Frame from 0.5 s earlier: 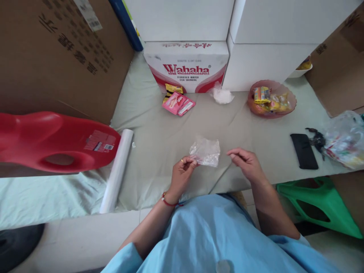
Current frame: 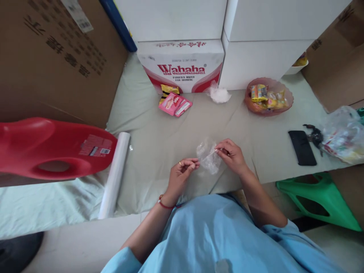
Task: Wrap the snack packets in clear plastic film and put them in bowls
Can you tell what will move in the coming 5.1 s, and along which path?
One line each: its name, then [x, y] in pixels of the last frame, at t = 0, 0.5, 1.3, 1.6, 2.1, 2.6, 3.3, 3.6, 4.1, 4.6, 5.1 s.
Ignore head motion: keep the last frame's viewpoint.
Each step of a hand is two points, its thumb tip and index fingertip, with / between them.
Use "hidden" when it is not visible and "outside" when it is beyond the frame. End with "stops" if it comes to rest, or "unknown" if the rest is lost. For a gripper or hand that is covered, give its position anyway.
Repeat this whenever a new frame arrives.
clear plastic film sheet: [208, 155] [209, 164] [192, 160] [185, 162] [195, 156] [188, 162] [194, 162] [194, 160] [196, 153] [198, 152] [195, 155]
pink snack packet: [171, 104] [171, 104] [171, 104] [171, 104] [171, 104] [171, 104] [171, 104] [171, 104] [171, 104] [188, 105] [198, 104]
left hand: [196, 164]/[194, 167] [202, 157]/[201, 161] [172, 156]/[168, 154] [195, 156]/[184, 147] [192, 164]/[197, 163] [153, 183]/[156, 179] [182, 163]/[179, 149] [187, 152]/[183, 139] [177, 156]/[173, 142] stops
right hand: [215, 150]/[214, 151] [215, 163]/[212, 164] [222, 167]/[218, 168] [209, 191]/[207, 194] [205, 159]/[205, 145] [217, 148]/[215, 148] [232, 156]/[229, 147] [204, 156]/[201, 142] [198, 132]/[192, 128] [187, 113]/[185, 105] [163, 106]/[169, 101]

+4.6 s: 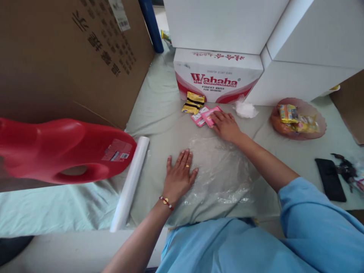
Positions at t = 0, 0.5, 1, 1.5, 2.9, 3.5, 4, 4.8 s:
clear plastic film sheet: [219, 168] [215, 171] [213, 171] [219, 173] [215, 171] [215, 172] [216, 170] [214, 160]
yellow snack packet with black stripe: [193, 102] [192, 102] [193, 101] [215, 151] [215, 167] [213, 168] [217, 169] [217, 169]
pink snack packet: [212, 116] [222, 117] stops
left hand: [196, 169]/[193, 153] [195, 169]/[193, 153] [196, 169]/[193, 154] [196, 169]/[192, 153] [196, 168]/[192, 153] [196, 168]/[192, 153] [192, 201]/[194, 183] [188, 159]/[187, 161]
right hand: [210, 125]/[209, 115] [185, 113]/[191, 108] [196, 107]/[194, 97] [215, 148]/[211, 135] [213, 175]/[212, 158] [213, 175]/[211, 160] [242, 204]/[237, 193] [243, 159]/[239, 156]

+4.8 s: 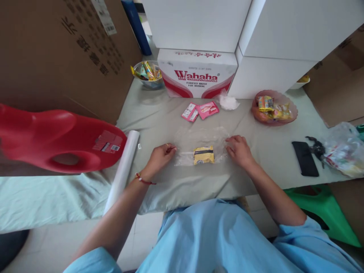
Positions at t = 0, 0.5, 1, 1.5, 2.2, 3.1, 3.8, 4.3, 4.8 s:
clear plastic film sheet: [201, 148] [201, 146] [198, 147] [194, 151] [200, 153] [208, 152] [199, 148] [199, 143] [204, 158]
yellow snack packet with black stripe: [204, 155] [201, 152] [206, 154] [203, 151] [201, 152] [203, 149] [198, 148] [199, 143] [204, 158]
left hand: [176, 148]/[176, 150] [197, 163]/[205, 155] [202, 159]/[209, 152] [199, 163]/[206, 159] [183, 149]/[179, 149] [206, 162]/[211, 152] [209, 164]/[212, 158] [197, 176]/[201, 177] [197, 157]/[198, 154]
right hand: [226, 145]/[224, 143] [207, 155]/[202, 152] [205, 135]/[205, 129] [205, 158]/[195, 152] [206, 158]/[197, 160] [219, 156]/[216, 152] [203, 140]/[203, 141] [194, 155]/[192, 148] [211, 151]/[207, 146]

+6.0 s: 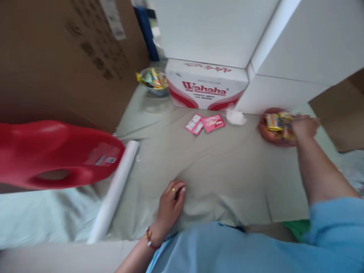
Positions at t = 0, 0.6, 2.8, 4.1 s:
clear plastic bowl: [155, 83] [140, 108] [281, 173] [249, 168]
bunch of assorted colourful snack packets: [154, 79] [141, 99] [201, 122] [201, 122]
white paper cup: hidden [153, 78] [153, 75] [213, 180]
left hand: [182, 189]/[186, 188] [160, 113]/[160, 107] [162, 83]/[158, 88] [204, 197]/[217, 195]
right hand: [296, 107]/[286, 115] [254, 191]/[250, 186] [280, 195]/[277, 190] [205, 182]/[203, 180]

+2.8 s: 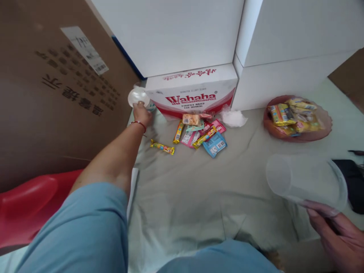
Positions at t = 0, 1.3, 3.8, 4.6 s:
clear plastic bowl: [306, 182] [261, 179] stops
white paper cup: [139, 99] [215, 207] hidden hidden
left hand: [152, 103]/[150, 108] [209, 228]/[224, 225] [199, 223]/[200, 219] [196, 225]/[200, 221]
right hand: [310, 212]/[306, 203] [211, 203]/[210, 199] [350, 93]/[340, 96] [303, 141]/[301, 133]

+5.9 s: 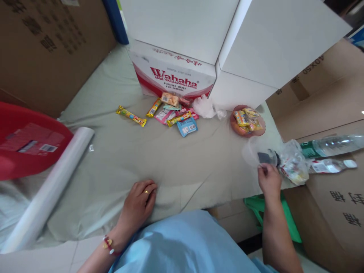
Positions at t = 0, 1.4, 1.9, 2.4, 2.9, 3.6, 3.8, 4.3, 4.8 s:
clear plastic bowl: [259, 154] [248, 154] stops
clear plastic film sheet: [201, 106] [202, 144] [190, 165] [195, 164] [194, 165] [187, 159] [191, 161] [181, 158] [184, 162]
left hand: [154, 190]/[158, 187] [171, 155]/[175, 155] [182, 176]/[182, 155] [185, 169]/[185, 167] [173, 157]/[172, 159] [168, 157]/[171, 152] [179, 159]/[177, 157] [157, 145]/[158, 150] [170, 167]/[173, 147]
right hand: [260, 167]/[258, 164] [213, 143]/[215, 145] [200, 158]/[201, 158] [200, 161]/[200, 163] [219, 154]/[218, 157] [196, 160]/[198, 162] [200, 163]/[202, 164] [201, 167]/[202, 170] [191, 170]/[188, 164]

